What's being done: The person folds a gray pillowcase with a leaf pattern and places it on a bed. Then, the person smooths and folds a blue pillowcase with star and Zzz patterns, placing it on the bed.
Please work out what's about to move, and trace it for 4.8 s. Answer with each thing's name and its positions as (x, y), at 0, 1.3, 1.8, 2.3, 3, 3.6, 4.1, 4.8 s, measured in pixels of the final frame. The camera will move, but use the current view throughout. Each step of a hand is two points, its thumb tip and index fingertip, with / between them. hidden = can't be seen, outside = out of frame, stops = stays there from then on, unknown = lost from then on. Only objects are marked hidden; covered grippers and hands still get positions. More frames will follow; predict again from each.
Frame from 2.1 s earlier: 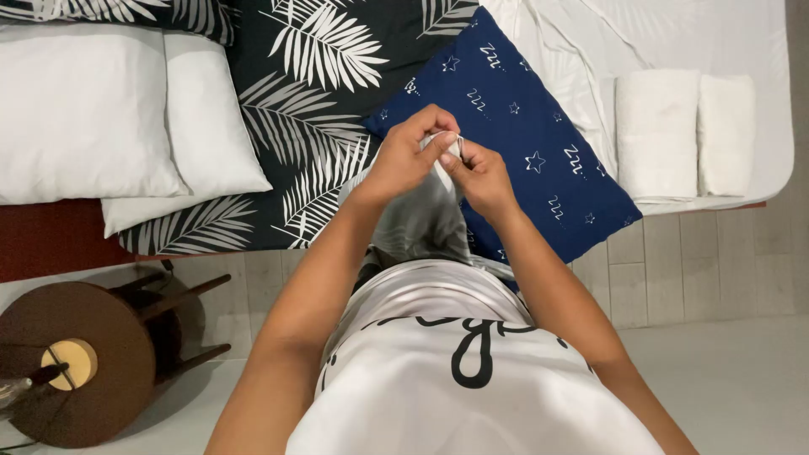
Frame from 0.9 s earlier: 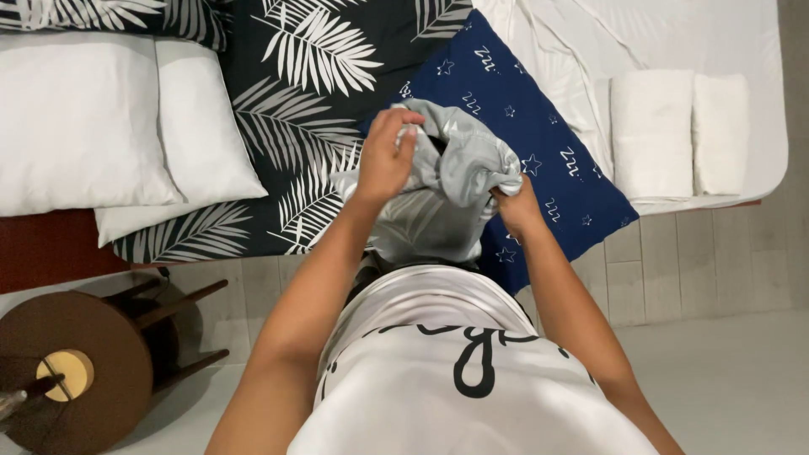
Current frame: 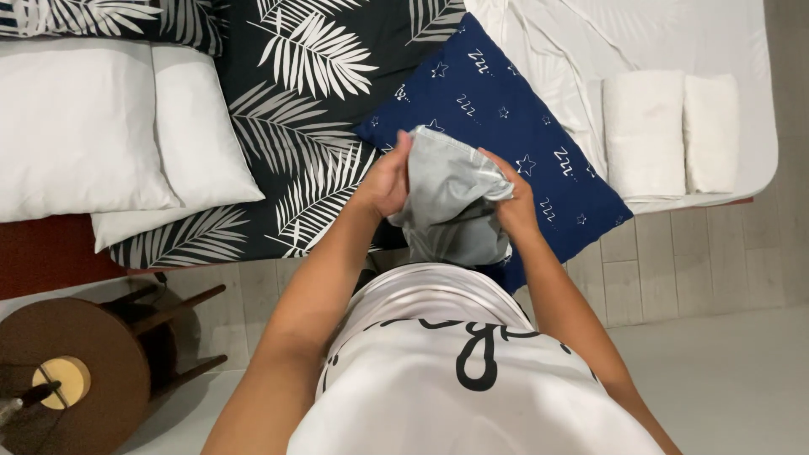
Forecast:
gray leaf-pattern pillowcase: (451, 196) (437, 199) (430, 215) (437, 209) (443, 219) (435, 215) (439, 215) (462, 210)
left hand: (413, 143)/(441, 146) (418, 142)/(397, 103) (436, 168)/(434, 121) (396, 200)/(394, 196) (454, 158)/(461, 165) (450, 154)/(454, 152) (451, 152)/(446, 158) (397, 154)/(389, 158)
right hand: (482, 184)/(478, 152) (475, 183)/(484, 146) (448, 161)/(448, 155) (485, 153)/(481, 149) (481, 168)/(468, 161) (460, 154)/(460, 159) (488, 139)/(497, 147) (567, 139)/(587, 131)

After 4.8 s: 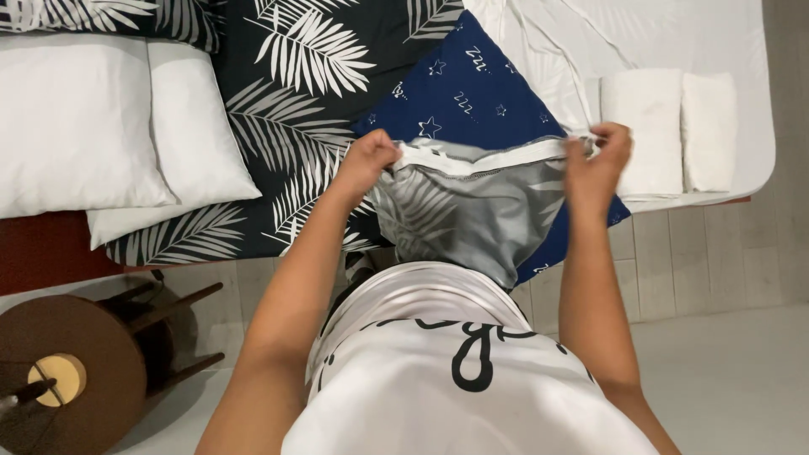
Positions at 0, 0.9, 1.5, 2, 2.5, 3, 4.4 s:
gray leaf-pattern pillowcase: (465, 209) (452, 212) (456, 210) (459, 221) (458, 225) (457, 228) (405, 203)
left hand: (400, 151)/(392, 155) (413, 161)/(402, 162) (408, 174)/(423, 158) (454, 178)/(451, 170) (455, 178)/(454, 170) (461, 178)/(457, 172) (319, 112)/(329, 62)
right hand: (574, 138)/(595, 131) (481, 169)/(489, 163) (497, 164)/(502, 160) (476, 169)/(479, 167) (475, 166)/(476, 170) (471, 169)/(471, 172) (555, 231)/(567, 234)

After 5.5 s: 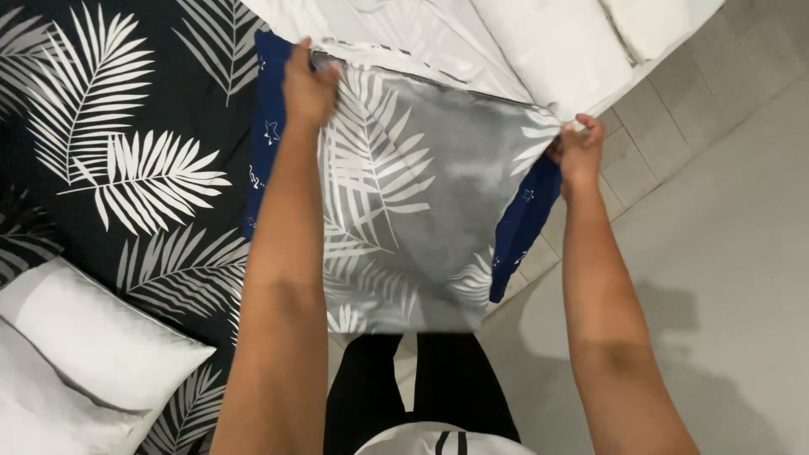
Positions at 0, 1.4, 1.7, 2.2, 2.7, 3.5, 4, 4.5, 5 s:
gray leaf-pattern pillowcase: (415, 202) (386, 184) (387, 185) (398, 170) (419, 156) (432, 157) (425, 166) stops
left hand: (338, 65)/(306, 39) (272, 226)/(276, 234) (254, 232)/(254, 242) (267, 166)/(268, 174) (323, 45)/(314, 62) (336, 38)/(326, 38) (460, 106)/(461, 87) (358, 66)/(350, 49) (472, 120)/(461, 93)
right hand: (567, 126)/(576, 121) (472, 241)/(475, 238) (485, 251)/(488, 253) (509, 202)/(502, 204) (548, 97)/(551, 118) (564, 89)/(578, 87) (518, 126)/(534, 105) (393, 122)/(397, 91) (520, 116)/(536, 96)

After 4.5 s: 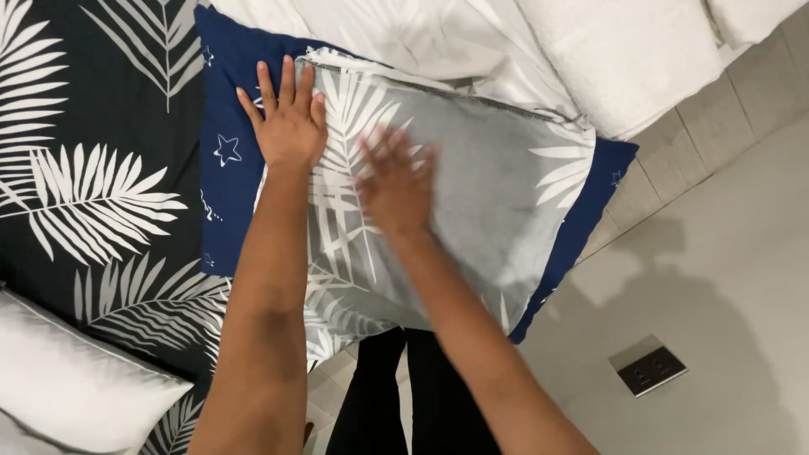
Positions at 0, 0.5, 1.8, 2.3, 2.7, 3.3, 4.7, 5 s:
gray leaf-pattern pillowcase: (430, 205) (430, 205) (430, 205) (424, 197) (372, 220) (297, 219) stops
blue pillow with star and Zzz pattern: (404, 187) (404, 187) (404, 187) (408, 164) (355, 202) (282, 212) stops
left hand: (319, 96)/(309, 66) (475, 171)/(462, 134) (386, 233)/(369, 204) (235, 174)/(183, 167) (143, 300)/(140, 292) (384, 207)/(349, 177) (354, 116)/(334, 76) (203, 156)/(191, 128)
right hand: (368, 176)/(373, 136) (540, 164)/(564, 136) (491, 255)/(518, 236) (559, 244)/(543, 226) (575, 230)/(547, 200) (350, 178)/(352, 139) (341, 96)/(334, 52) (339, 93)/(333, 52)

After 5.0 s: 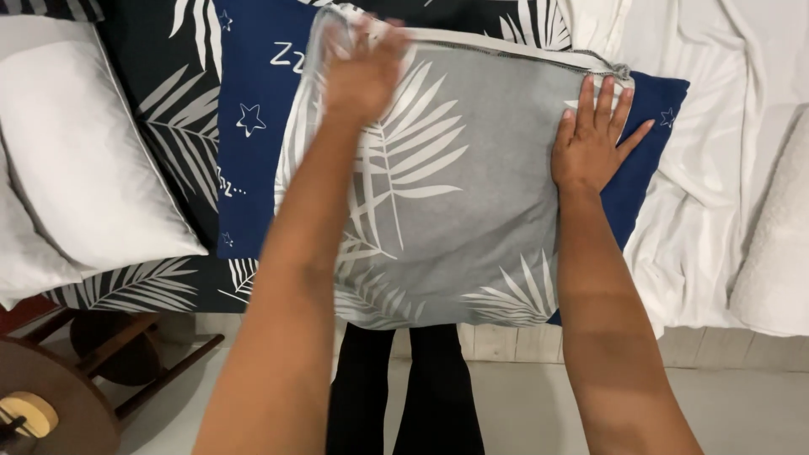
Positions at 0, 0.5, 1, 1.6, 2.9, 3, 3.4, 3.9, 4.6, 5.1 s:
gray leaf-pattern pillowcase: (442, 177) (442, 177) (442, 177) (442, 177) (452, 228) (462, 220) (476, 176) (461, 176) (455, 182) (455, 182)
left hand: (396, 63)/(400, 30) (549, 141)/(554, 106) (349, 114)/(340, 75) (372, 109)/(361, 75) (269, 267)/(273, 215) (271, 176)/(266, 121) (316, 129)/(309, 101) (305, 259)/(274, 225) (366, 123)/(358, 80) (354, 126)/(347, 85)
right hand: (569, 113)/(589, 78) (566, 114)/(585, 80) (474, 123)/(499, 96) (523, 213)/(553, 186) (624, 319)/(625, 306) (670, 241)/(673, 239) (639, 189)/(641, 192) (564, 300)/(587, 290) (544, 185)/(579, 154) (479, 140)/(504, 102)

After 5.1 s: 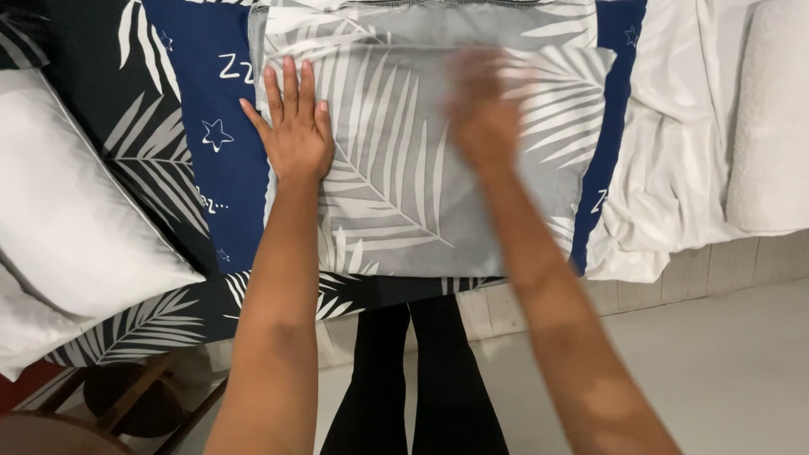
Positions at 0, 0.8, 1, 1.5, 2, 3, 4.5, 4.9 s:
gray leaf-pattern pillowcase: (430, 142) (430, 142) (430, 142) (423, 153) (414, 171) stops
left hand: (320, 102)/(306, 63) (363, 65)/(344, 29) (282, 52)/(258, 22) (266, 161)/(247, 160) (389, 222)/(375, 183) (332, 214)/(301, 188) (377, 173)/(351, 135) (418, 136)/(422, 95)
right hand: (444, 98)/(462, 56) (584, 100)/(611, 70) (610, 93)/(617, 76) (552, 157)/(582, 156) (452, 209)/(467, 178) (501, 230)/(525, 205) (504, 156)/(537, 127) (502, 157)/(535, 129)

